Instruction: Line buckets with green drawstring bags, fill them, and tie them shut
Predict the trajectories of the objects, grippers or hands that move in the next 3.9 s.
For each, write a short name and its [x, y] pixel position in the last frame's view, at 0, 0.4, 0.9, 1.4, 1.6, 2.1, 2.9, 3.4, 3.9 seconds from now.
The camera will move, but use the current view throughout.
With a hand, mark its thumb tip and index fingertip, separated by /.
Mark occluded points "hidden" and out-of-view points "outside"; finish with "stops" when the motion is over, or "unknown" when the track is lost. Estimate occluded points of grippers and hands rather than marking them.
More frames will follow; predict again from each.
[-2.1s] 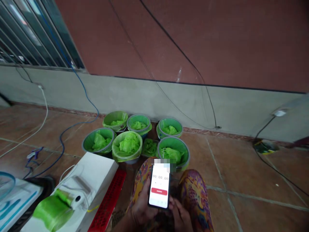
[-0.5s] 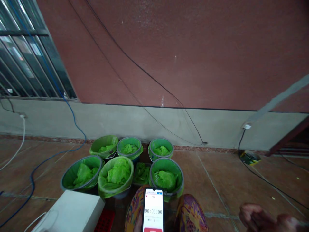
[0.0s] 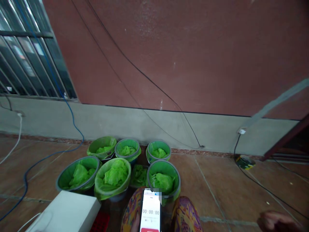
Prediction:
smartphone: [151, 211] [151, 216] [151, 222] [152, 222] [152, 221] [153, 221] [152, 219] [152, 220] [149, 219]

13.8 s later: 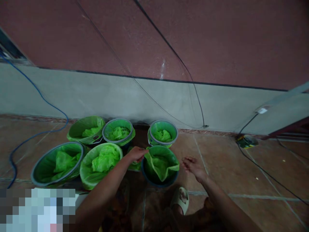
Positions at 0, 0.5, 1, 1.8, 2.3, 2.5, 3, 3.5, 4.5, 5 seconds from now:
left hand: [146, 150]/[144, 156] [146, 151]/[147, 152] [142, 145]/[143, 145] [148, 149]/[143, 145] [144, 159]/[144, 158] [143, 149]/[144, 150] [150, 163]/[147, 159] unknown

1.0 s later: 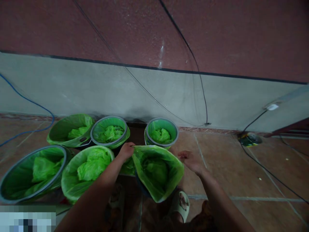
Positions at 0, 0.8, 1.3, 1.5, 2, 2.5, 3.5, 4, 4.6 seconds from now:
green drawstring bag: [157, 171] [159, 175] [161, 173] [157, 171] [159, 173] [158, 170] [158, 179] [159, 178] [158, 175]
left hand: [137, 149]/[138, 149] [143, 154]/[138, 148] [139, 165]/[139, 164] [137, 154]/[139, 154] [146, 170]/[143, 164] unknown

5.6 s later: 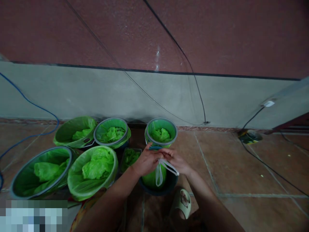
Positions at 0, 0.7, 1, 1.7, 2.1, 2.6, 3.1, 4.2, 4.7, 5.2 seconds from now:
left hand: [158, 160]/[163, 164] [158, 154]/[159, 157] [153, 154]/[151, 160] [155, 147]/[152, 154] [166, 159]/[165, 165] [162, 154]/[161, 155] [161, 160]/[162, 160] [152, 161]/[155, 163] [153, 174]/[155, 165] [158, 153]/[157, 159]
right hand: [161, 155]/[158, 156] [164, 151]/[163, 152] [170, 146]/[171, 151] unknown

